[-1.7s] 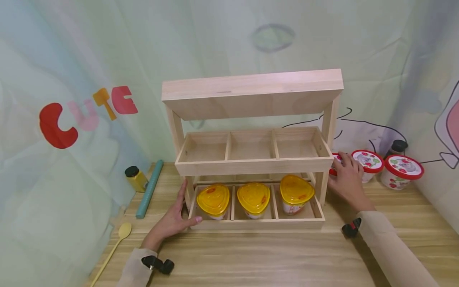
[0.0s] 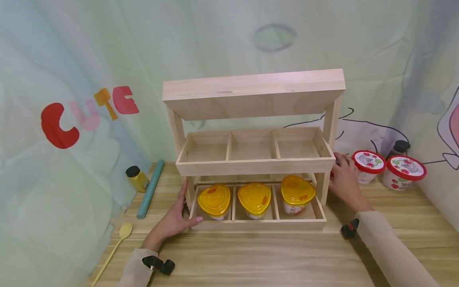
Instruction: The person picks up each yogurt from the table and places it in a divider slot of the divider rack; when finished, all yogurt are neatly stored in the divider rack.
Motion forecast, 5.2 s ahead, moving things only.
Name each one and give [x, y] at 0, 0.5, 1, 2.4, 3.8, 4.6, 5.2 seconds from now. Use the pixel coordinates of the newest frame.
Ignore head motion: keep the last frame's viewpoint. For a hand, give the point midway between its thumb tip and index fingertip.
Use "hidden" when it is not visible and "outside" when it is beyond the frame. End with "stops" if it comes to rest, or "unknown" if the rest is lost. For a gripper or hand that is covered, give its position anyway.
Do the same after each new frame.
white yogurt cup with red lid: [338, 166] [339, 164] [347, 159] [364, 151] [318, 130] [273, 131] [248, 129]
right hand: [313, 166] [320, 161] [326, 156] [341, 146] [296, 130] [252, 131] [229, 130]

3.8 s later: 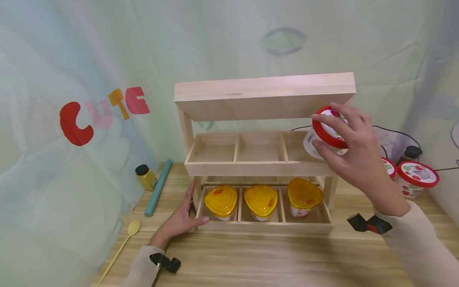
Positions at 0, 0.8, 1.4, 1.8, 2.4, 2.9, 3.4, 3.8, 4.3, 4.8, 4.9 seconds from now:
white yogurt cup with red lid: [326, 133] [281, 133] [257, 130] [240, 130] [222, 133] [213, 137] [209, 142] stops
right hand: [304, 132] [260, 132] [237, 131] [221, 131] [202, 134] [193, 138] [188, 147] [189, 145] [205, 142] [232, 139] [240, 139]

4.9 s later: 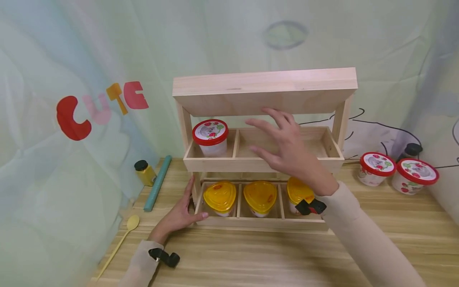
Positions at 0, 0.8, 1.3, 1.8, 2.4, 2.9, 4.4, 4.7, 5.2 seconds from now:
right hand: [239, 135] [281, 135] [312, 139] [334, 136] [347, 143] [350, 150] [349, 161] [351, 160] [355, 156]

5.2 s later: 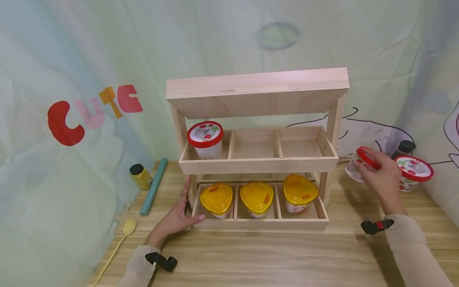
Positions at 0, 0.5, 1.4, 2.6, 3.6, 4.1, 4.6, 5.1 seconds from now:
white yogurt cup with red lid: [363, 165] [365, 166] [368, 159] [351, 141] [302, 135] [288, 134] [275, 130] [263, 133]
right hand: [350, 155] [352, 154] [359, 148] [342, 134] [293, 130] [279, 128] [265, 126] [248, 130]

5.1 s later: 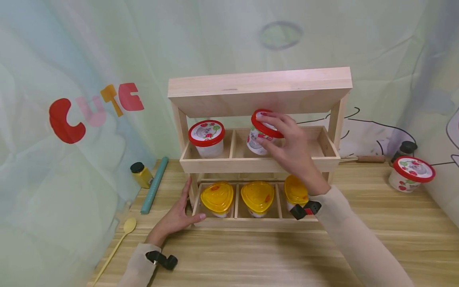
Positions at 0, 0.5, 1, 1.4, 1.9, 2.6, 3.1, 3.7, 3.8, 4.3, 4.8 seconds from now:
white yogurt cup with red lid: [265, 132] [258, 137] stops
right hand: [249, 130] [240, 135] [238, 139] [243, 142] [283, 139] [335, 143] [358, 147] [382, 155] [386, 157] [395, 161] [394, 163]

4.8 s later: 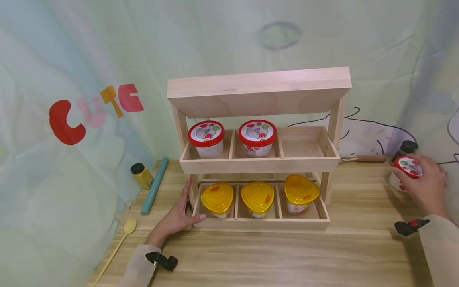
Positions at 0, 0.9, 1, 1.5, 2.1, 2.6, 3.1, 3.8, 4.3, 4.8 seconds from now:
white yogurt cup with red lid: [407, 173] [407, 174] [407, 174] [407, 175] [411, 172] [416, 170] [418, 163] [422, 155] [425, 147] hidden
right hand: [394, 163] [391, 167] [391, 168] [391, 167] [395, 167] [401, 164] [399, 159] [397, 150] [391, 144] [370, 138]

